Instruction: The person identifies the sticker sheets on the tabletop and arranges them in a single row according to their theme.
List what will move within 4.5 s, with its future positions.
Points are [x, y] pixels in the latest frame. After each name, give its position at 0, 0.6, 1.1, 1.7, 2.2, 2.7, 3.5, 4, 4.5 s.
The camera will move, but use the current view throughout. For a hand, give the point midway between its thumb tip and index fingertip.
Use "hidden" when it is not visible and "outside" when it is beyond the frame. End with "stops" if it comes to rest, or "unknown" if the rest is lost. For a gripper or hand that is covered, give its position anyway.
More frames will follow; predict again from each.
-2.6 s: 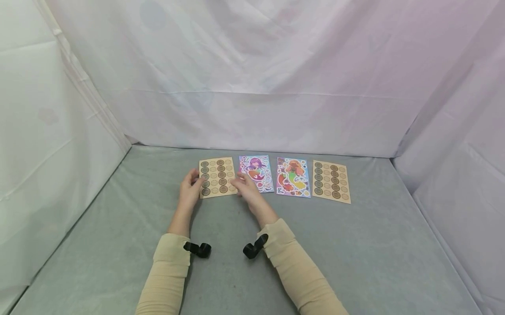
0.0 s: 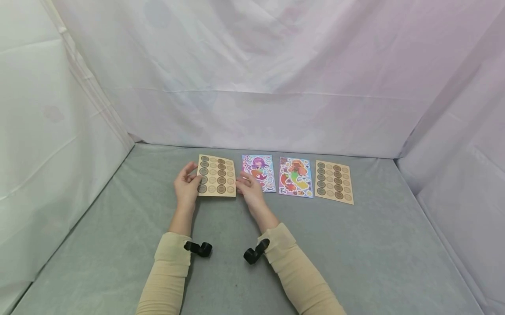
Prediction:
tan sheet of round stickers: [217, 176] [221, 177] [222, 178] [223, 178] [222, 184] [222, 188] [217, 197] [212, 203] [209, 209]
left hand: [195, 169] [198, 168] [199, 168] [204, 170] [203, 176] [201, 181] [196, 189] [193, 194] [189, 200]
right hand: [238, 178] [241, 178] [242, 178] [244, 179] [244, 183] [244, 189] [237, 198] [234, 202] [230, 207]

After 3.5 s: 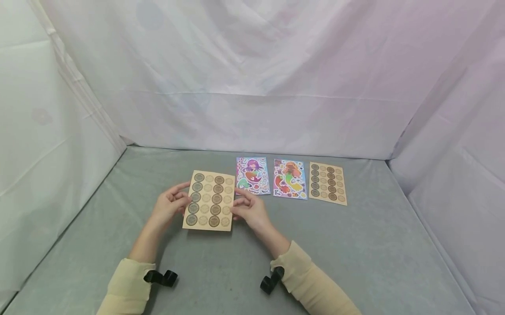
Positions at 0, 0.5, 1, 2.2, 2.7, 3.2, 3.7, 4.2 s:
tan sheet of round stickers: [211, 199] [206, 206] [203, 212] [198, 224] [195, 225] [192, 225] stops
left hand: [190, 192] [186, 197] [183, 203] [178, 213] [177, 215] stops
right hand: [232, 200] [228, 205] [224, 210] [217, 220] [215, 221] stops

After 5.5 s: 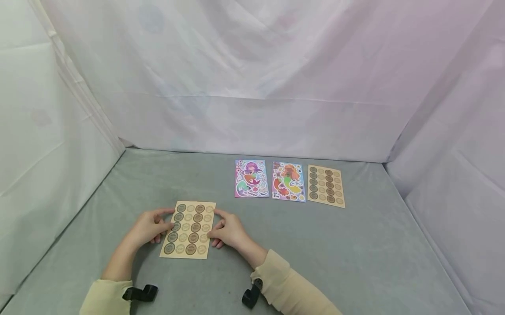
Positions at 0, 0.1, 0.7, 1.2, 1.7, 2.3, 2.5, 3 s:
left hand: [172, 219] [172, 219] [172, 218] [172, 214] [178, 208] [187, 200] [192, 197] [207, 196]
right hand: [209, 224] [209, 224] [210, 223] [214, 221] [221, 214] [233, 207] [238, 205] [251, 201]

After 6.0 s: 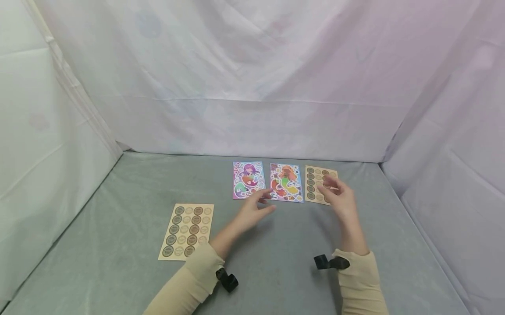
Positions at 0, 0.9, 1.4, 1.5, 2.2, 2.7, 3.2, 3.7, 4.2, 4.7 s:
left hand: [275, 200] [292, 194] [301, 190] [302, 190] [309, 190] [311, 189] stops
right hand: [324, 182] [338, 183] [342, 185] [342, 186] [345, 190] stops

